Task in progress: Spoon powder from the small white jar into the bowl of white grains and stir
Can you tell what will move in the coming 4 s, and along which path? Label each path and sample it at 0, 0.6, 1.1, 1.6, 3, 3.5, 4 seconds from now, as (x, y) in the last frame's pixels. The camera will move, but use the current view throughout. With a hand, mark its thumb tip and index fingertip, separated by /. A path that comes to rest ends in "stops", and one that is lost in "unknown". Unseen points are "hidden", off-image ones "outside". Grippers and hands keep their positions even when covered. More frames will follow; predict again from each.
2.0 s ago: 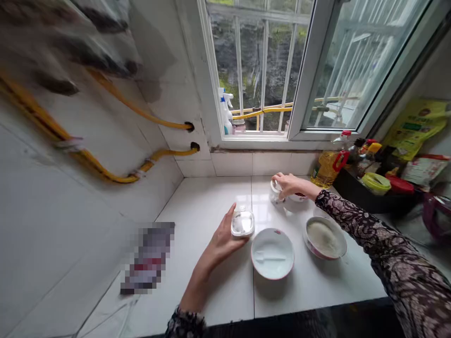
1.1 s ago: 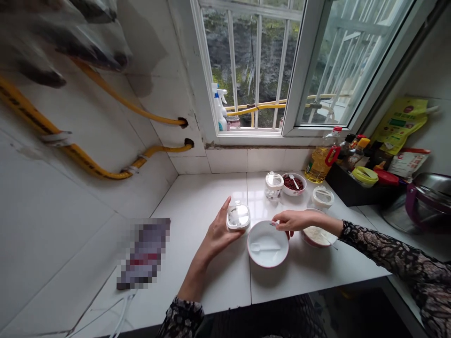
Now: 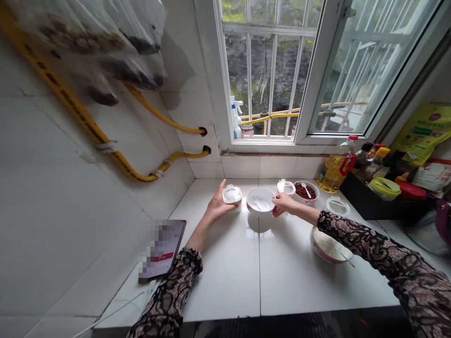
bowl of white grains: (331, 247) (331, 247) (331, 247) (331, 247) (330, 241) (294, 253) (279, 255)
left hand: (236, 205)/(225, 180) (237, 201)/(225, 176) (234, 200)/(223, 175) (281, 217)/(280, 196) unknown

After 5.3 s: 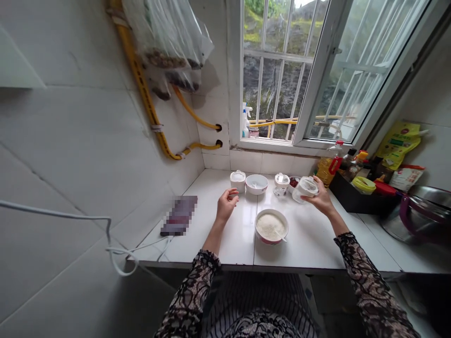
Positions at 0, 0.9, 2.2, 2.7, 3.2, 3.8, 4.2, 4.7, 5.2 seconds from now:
small white flip-lid jar: (305, 191) (249, 199) (249, 202) (249, 202) (249, 202) (249, 202) (250, 201) (248, 204) (247, 208)
right hand: (299, 196)/(310, 176) (262, 196)/(263, 179) (294, 199)/(294, 195) (296, 201)/(295, 194) (294, 196)/(295, 200) (290, 197)/(293, 205) (287, 203)/(286, 199) (287, 203)/(285, 201) (288, 203)/(285, 203)

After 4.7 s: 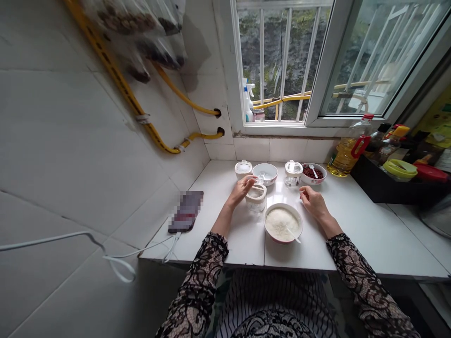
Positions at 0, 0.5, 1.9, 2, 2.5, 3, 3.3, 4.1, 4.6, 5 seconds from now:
bowl of white grains: (283, 223) (283, 223) (283, 223) (283, 223) (283, 223) (283, 223) (283, 223) (286, 214) stops
left hand: (256, 178)/(257, 179) (256, 173)/(255, 170) (258, 210)/(259, 189) (259, 210)/(259, 189) (260, 209)/(260, 186) (242, 182)/(242, 178) (242, 211)/(239, 194) (279, 243)/(278, 228) (275, 240)/(274, 233) (268, 239)/(263, 256)
right hand: (301, 194)/(298, 191) (301, 194)/(298, 193) (306, 192)/(306, 180) (306, 192)/(305, 180) (305, 193)/(303, 182) (312, 184)/(312, 194) (305, 222)/(306, 202) (294, 229)/(305, 207) (297, 230)/(306, 212) (305, 231)/(308, 224)

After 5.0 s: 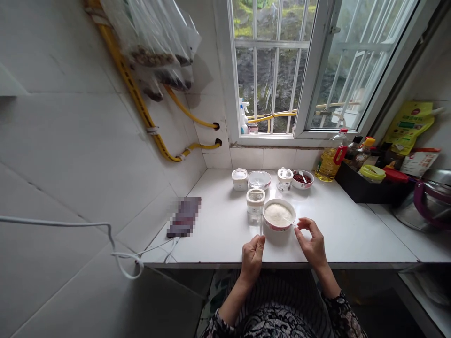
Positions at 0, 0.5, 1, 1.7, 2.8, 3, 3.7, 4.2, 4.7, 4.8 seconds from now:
small white plastic spoon: (290, 222) (290, 222) (284, 218) (285, 208) (276, 213) (276, 215) (279, 216) (279, 216) (282, 204) (279, 202)
left hand: (263, 235)/(259, 253) (260, 235)/(249, 218) (269, 241)/(271, 220) stops
right hand: (296, 227)/(298, 221) (308, 222)/(323, 210) (291, 221)/(288, 221) (296, 203)/(294, 207) (291, 223)/(280, 218) (291, 229)/(281, 221) (292, 234)/(283, 225) (293, 232)/(285, 226) (298, 208)/(297, 210) (296, 201)/(296, 204)

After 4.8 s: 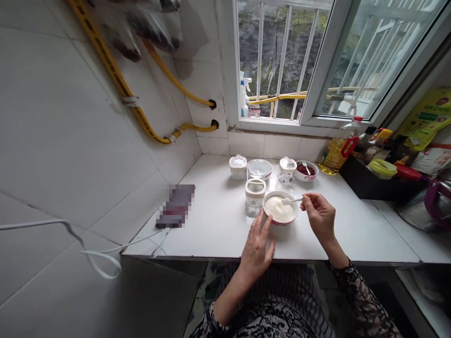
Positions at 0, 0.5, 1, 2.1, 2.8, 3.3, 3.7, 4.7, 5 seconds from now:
small white plastic spoon: (291, 201) (282, 197) (285, 195) (260, 187) (262, 185) (265, 183) (283, 184) (284, 191) (278, 184)
left hand: (269, 239)/(271, 214) (268, 240)/(271, 215) (262, 235)/(272, 215) stops
right hand: (303, 196)/(302, 199) (286, 187)/(287, 191) (290, 183)/(292, 190) (268, 186)/(266, 190) (271, 186)/(269, 192) (275, 181)/(272, 184) (290, 175)/(288, 178) (289, 181)/(289, 184) (286, 176)/(284, 179)

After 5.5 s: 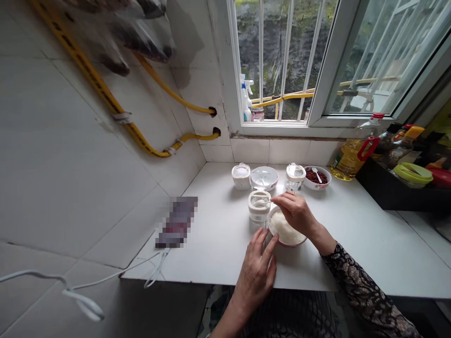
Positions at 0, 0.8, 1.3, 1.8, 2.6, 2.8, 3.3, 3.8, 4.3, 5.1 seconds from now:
small white plastic spoon: (265, 202) (290, 207) (292, 206) (292, 206) (288, 207) (291, 205) (288, 201) (262, 198) (262, 200) (282, 205)
right hand: (277, 201)/(269, 204) (296, 196)/(291, 201) (300, 194)/(298, 197) (299, 196)/(297, 198) (294, 195)/(292, 200) (298, 192)/(296, 197) (296, 189)/(296, 193) (277, 196)/(267, 198) (278, 199)/(268, 200) (293, 197)/(289, 202)

